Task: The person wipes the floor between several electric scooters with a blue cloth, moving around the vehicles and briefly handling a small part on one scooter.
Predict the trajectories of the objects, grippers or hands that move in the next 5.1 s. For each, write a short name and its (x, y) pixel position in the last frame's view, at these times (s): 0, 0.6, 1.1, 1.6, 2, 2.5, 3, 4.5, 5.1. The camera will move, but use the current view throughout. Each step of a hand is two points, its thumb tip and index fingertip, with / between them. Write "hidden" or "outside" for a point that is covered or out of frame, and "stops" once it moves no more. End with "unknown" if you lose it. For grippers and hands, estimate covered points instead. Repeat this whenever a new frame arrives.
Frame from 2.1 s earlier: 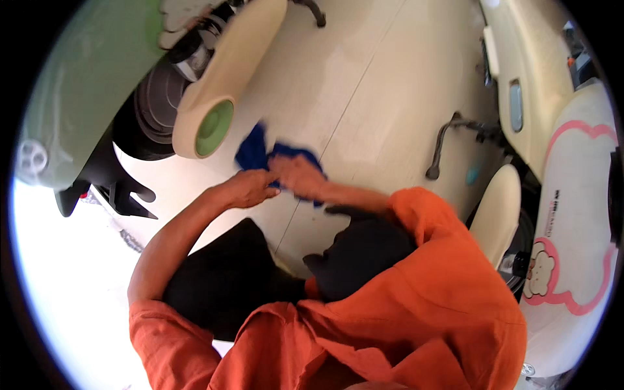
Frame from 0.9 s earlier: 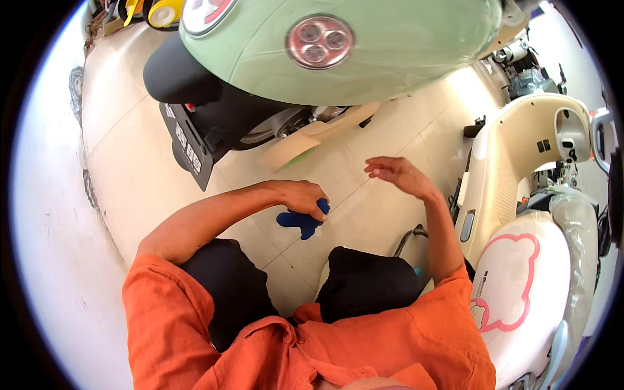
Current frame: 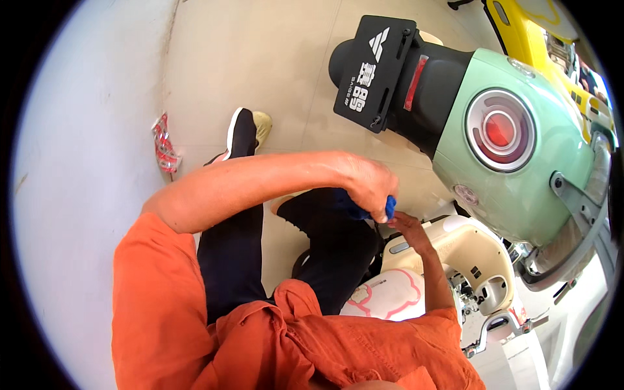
blue cloth: (369, 206) (362, 231) (495, 155) (589, 148) (585, 167) (561, 127) (563, 138) (576, 232) (586, 297)
mint green electric scooter: (507, 146) (507, 146) (507, 146) (498, 138) (499, 140) (503, 128) (506, 131) (526, 152) (520, 164)
left hand: (378, 219)/(373, 204) (393, 209)/(368, 226) (511, 152)/(508, 135) (605, 133)/(573, 134) (592, 133)/(579, 144) (573, 99)/(579, 94) (567, 118)/(575, 111) (586, 197)/(597, 197) (595, 255)/(601, 262)
right hand: (394, 220)/(390, 214) (394, 300)/(388, 287) (454, 292)/(438, 271) (511, 258)/(511, 223) (507, 241)/(508, 231) (514, 223)/(518, 224) (516, 243)/(516, 246) (540, 306)/(539, 305) (541, 323)/(540, 320)

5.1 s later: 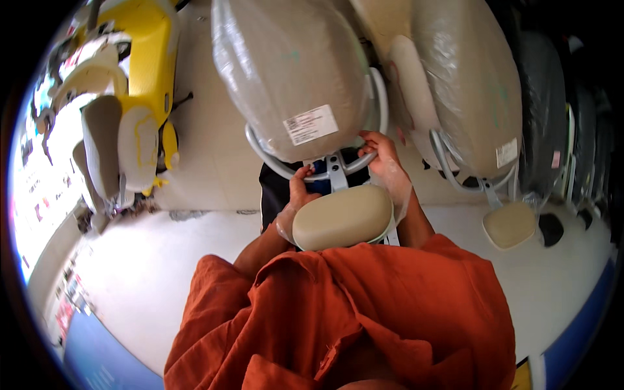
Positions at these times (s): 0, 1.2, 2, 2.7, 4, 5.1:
blue cloth: (321, 178) (205, 156) (216, 120) (209, 124) (217, 92) (205, 126)
mint green electric scooter: (297, 83) (355, 51) stops
left hand: (307, 165)/(306, 172) (189, 157)/(198, 154) (213, 124)/(218, 120) (211, 123)/(215, 123) (199, 108)/(197, 99) (211, 134)/(206, 120)
right hand: (364, 133)/(363, 134) (257, 214)/(259, 214) (256, 74)/(270, 62) (227, 81)/(220, 74) (218, 93)/(219, 95) (204, 128)/(206, 125)

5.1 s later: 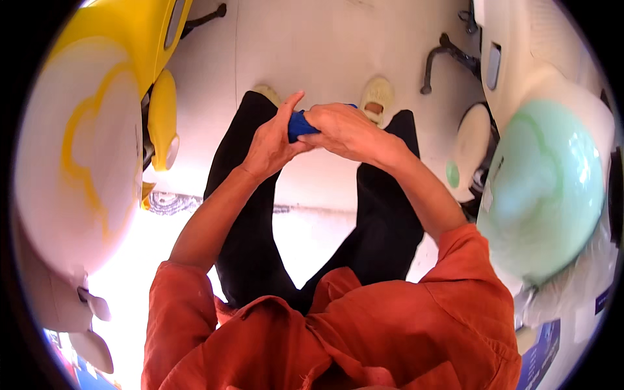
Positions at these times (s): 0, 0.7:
blue cloth: (303, 125) (235, 258)
left hand: (311, 147)/(298, 101) (222, 273)/(231, 256)
right hand: (310, 140)/(312, 127) (347, 285)/(346, 269)

